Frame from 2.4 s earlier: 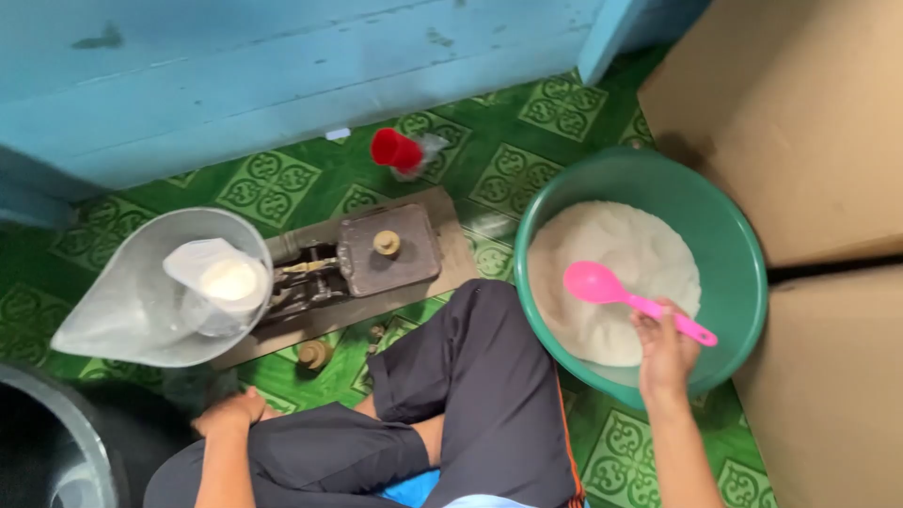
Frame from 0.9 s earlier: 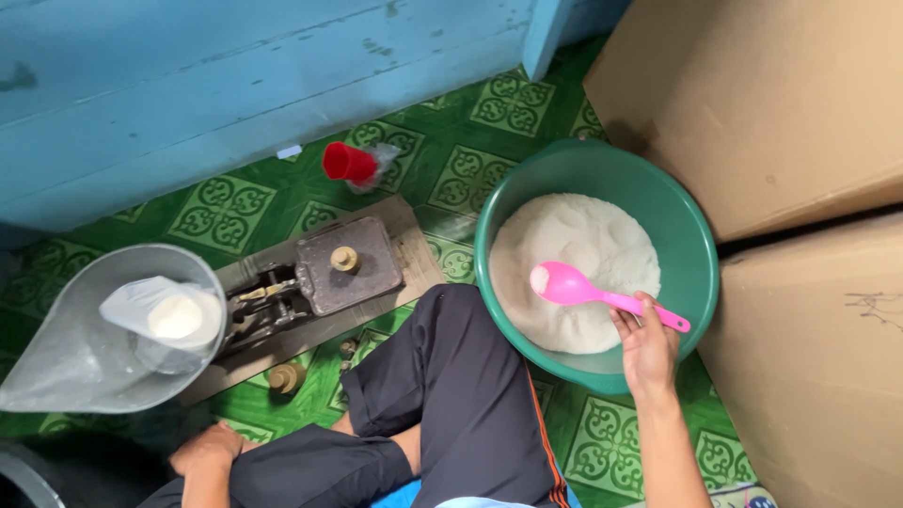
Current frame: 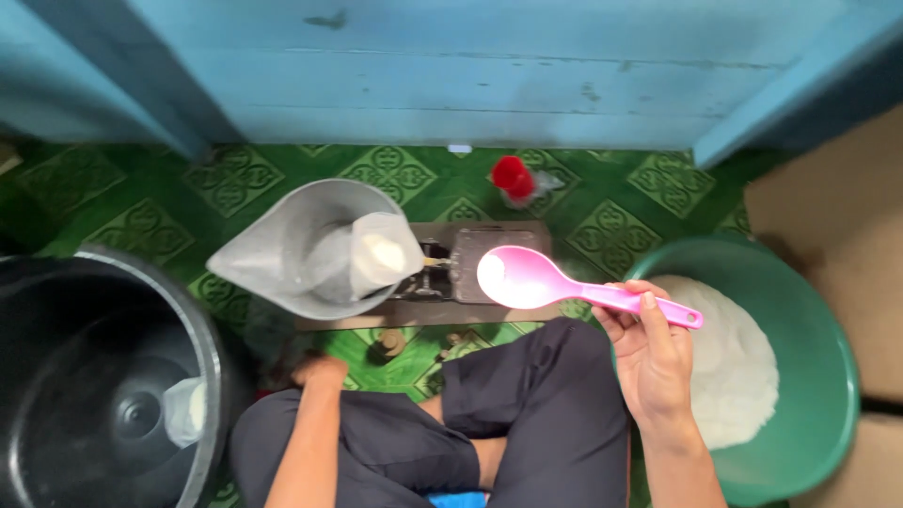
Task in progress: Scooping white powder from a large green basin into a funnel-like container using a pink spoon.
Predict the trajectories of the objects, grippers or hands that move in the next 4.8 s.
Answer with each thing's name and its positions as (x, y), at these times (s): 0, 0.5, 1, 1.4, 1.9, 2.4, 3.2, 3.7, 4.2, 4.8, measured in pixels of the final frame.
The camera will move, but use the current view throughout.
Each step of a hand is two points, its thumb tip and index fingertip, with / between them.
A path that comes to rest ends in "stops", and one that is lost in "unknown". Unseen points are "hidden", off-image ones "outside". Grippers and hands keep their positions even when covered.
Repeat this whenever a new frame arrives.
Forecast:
pink plastic spoon: (578, 289) (450, 251) (390, 266) (506, 247) (671, 305) (732, 385) (702, 387) (727, 403) (757, 387) (639, 294)
left hand: (326, 358)/(316, 364) (332, 364)/(322, 366) (324, 373)/(315, 373) (327, 369)/(319, 372) (331, 357)/(316, 363) (334, 369)/(325, 382) (336, 374)/(320, 377) (336, 374)/(321, 381) (333, 377)/(320, 384) (320, 361)/(313, 368)
right hand: (652, 296)/(632, 283) (493, 266)/(485, 249) (408, 295)/(400, 278) (564, 269)/(560, 247) (741, 336)/(732, 318) (766, 410)/(763, 397) (700, 396)/(697, 385) (748, 420)/(746, 407) (812, 420)/(802, 405) (728, 316)/(705, 297)

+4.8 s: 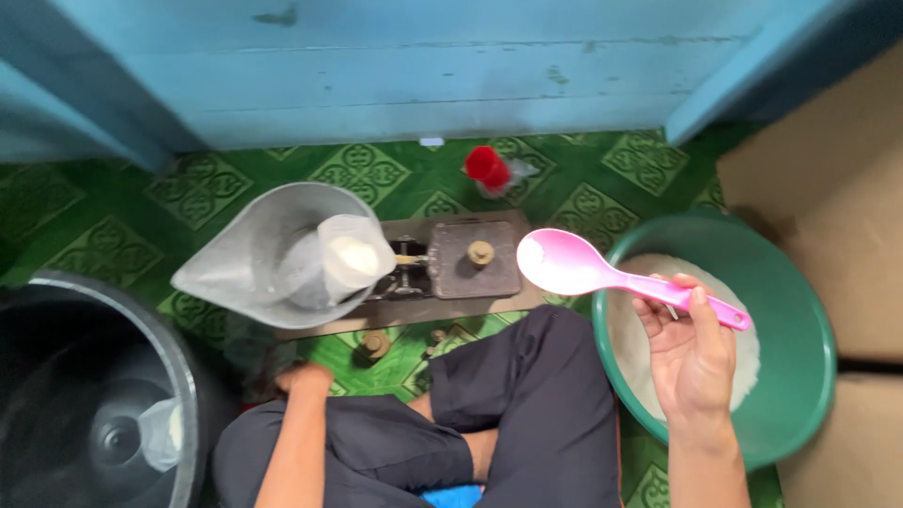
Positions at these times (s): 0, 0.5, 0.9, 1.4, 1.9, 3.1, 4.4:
pink plastic spoon: (621, 279) (461, 238) (359, 271) (463, 253) (676, 307) (686, 371) (674, 331)
left hand: (312, 369)/(306, 377) (318, 384)/(312, 388) (313, 387)/(312, 393) (318, 382)/(314, 387) (311, 368)/(307, 374) (322, 367)/(305, 391) (310, 368)/(304, 381)
right hand: (708, 295)/(684, 278) (513, 243)/(501, 227) (376, 295)/(365, 282) (506, 269)/(499, 255) (740, 331)/(731, 320) (692, 381)/(685, 369) (748, 350)/(731, 335)

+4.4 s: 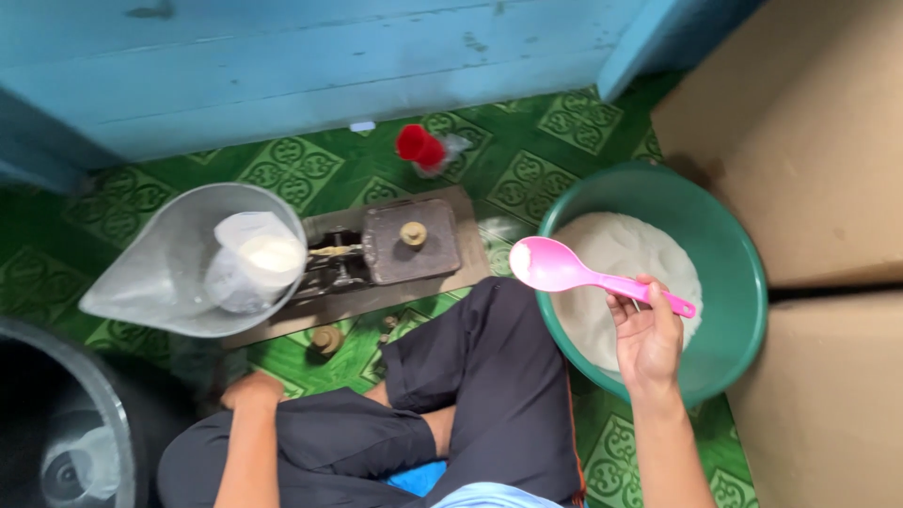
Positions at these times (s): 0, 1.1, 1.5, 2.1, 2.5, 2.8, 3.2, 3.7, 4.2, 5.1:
pink plastic spoon: (595, 279) (254, 255) (271, 255) (553, 249) (642, 294) (641, 325) (619, 336) (614, 326) (640, 332) (578, 285)
left hand: (260, 374)/(259, 389) (270, 388)/(268, 395) (272, 389)/(268, 394) (279, 370)/(266, 376) (274, 382)/(264, 390) (279, 395)/(262, 398) (276, 387)/(264, 397) (277, 383)/(264, 396) (272, 380)/(261, 399) (254, 381)/(253, 393)
right hand: (661, 287)/(646, 275) (284, 267)/(268, 256) (302, 274)/(293, 262) (618, 263)/(609, 247) (694, 317)/(686, 307) (672, 339)/(667, 327) (626, 344)/(622, 332) (620, 333)/(615, 322) (673, 341)/(665, 331) (647, 293)/(627, 281)

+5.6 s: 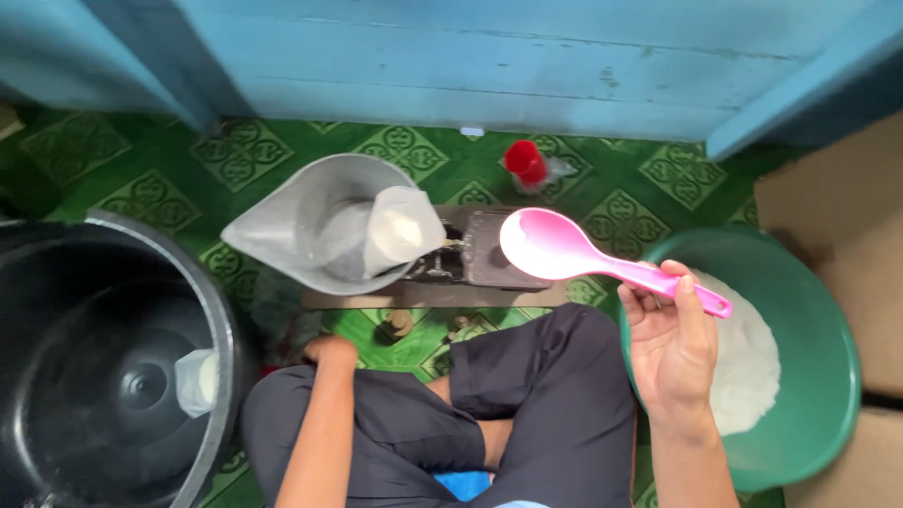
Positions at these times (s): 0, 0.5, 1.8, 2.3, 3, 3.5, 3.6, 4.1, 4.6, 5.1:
pink plastic spoon: (607, 264) (489, 218) (665, 299) (752, 380) (725, 406) (709, 397) (707, 397) (710, 395) (728, 397) (729, 397)
left hand: (332, 343)/(327, 348) (330, 347)/(330, 355) (348, 348)/(332, 349) (342, 353)/(331, 355) (350, 363)/(333, 364) (345, 357)/(328, 359) (345, 355)/(328, 357) (343, 359)/(327, 356) (346, 367)/(330, 367) (363, 359)/(346, 349)
right hand: (692, 281)/(670, 265) (549, 223)/(538, 215) (738, 327)/(725, 308) (803, 408)/(793, 396) (735, 417)/(728, 403) (718, 411)/(709, 395) (715, 411)/(708, 394) (729, 404)/(716, 387) (771, 419)/(748, 399) (792, 439)/(762, 414)

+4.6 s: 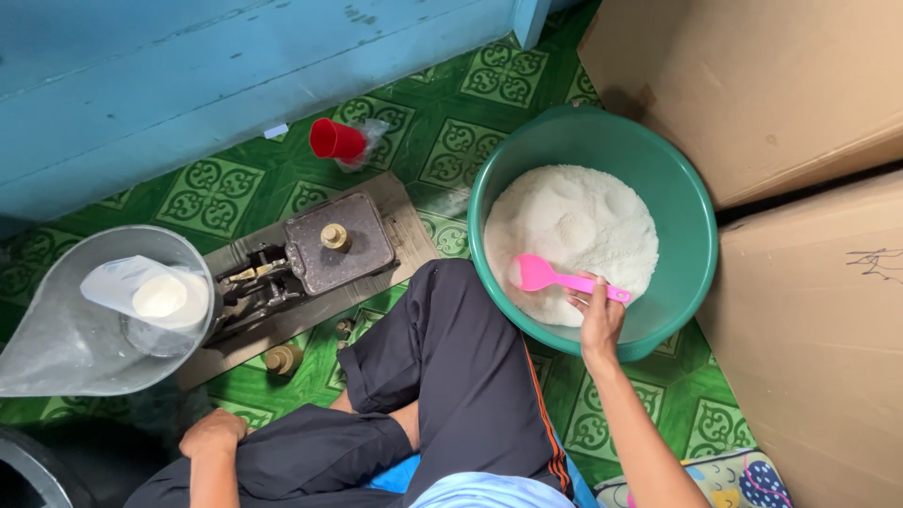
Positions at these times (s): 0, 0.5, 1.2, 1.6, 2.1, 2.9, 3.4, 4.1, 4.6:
pink plastic spoon: (563, 279) (572, 276) (476, 227) (289, 230) (137, 259) (62, 326) (395, 217) (530, 261) (528, 259)
left hand: (240, 428)/(227, 435) (248, 413)/(232, 412) (351, 413)/(319, 389) (356, 406)/(321, 384) (356, 405)/(321, 384) (356, 408)/(322, 385) (356, 406)/(325, 381) (361, 407)/(337, 381) (365, 409)/(343, 381)
right hand: (600, 281)/(581, 272) (630, 287)/(604, 277) (547, 231)/(516, 221) (359, 209)/(327, 204) (180, 237)/(168, 231) (91, 336)/(82, 320) (456, 214)/(435, 203) (538, 269)/(539, 255) (527, 269)/(529, 257)

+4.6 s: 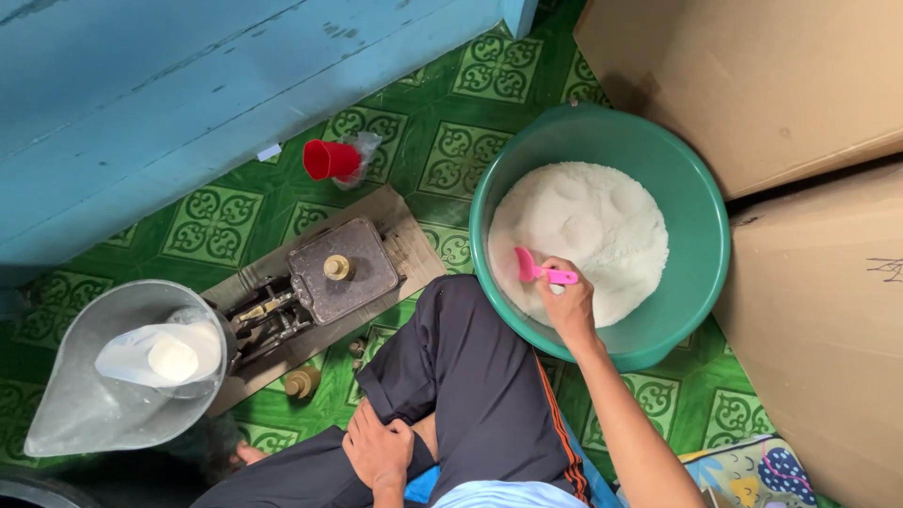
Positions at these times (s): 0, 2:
pink plastic spoon: (543, 271) (177, 368)
left hand: (389, 426)/(365, 400) outside
right hand: (543, 281)/(545, 269) (225, 351)/(212, 338)

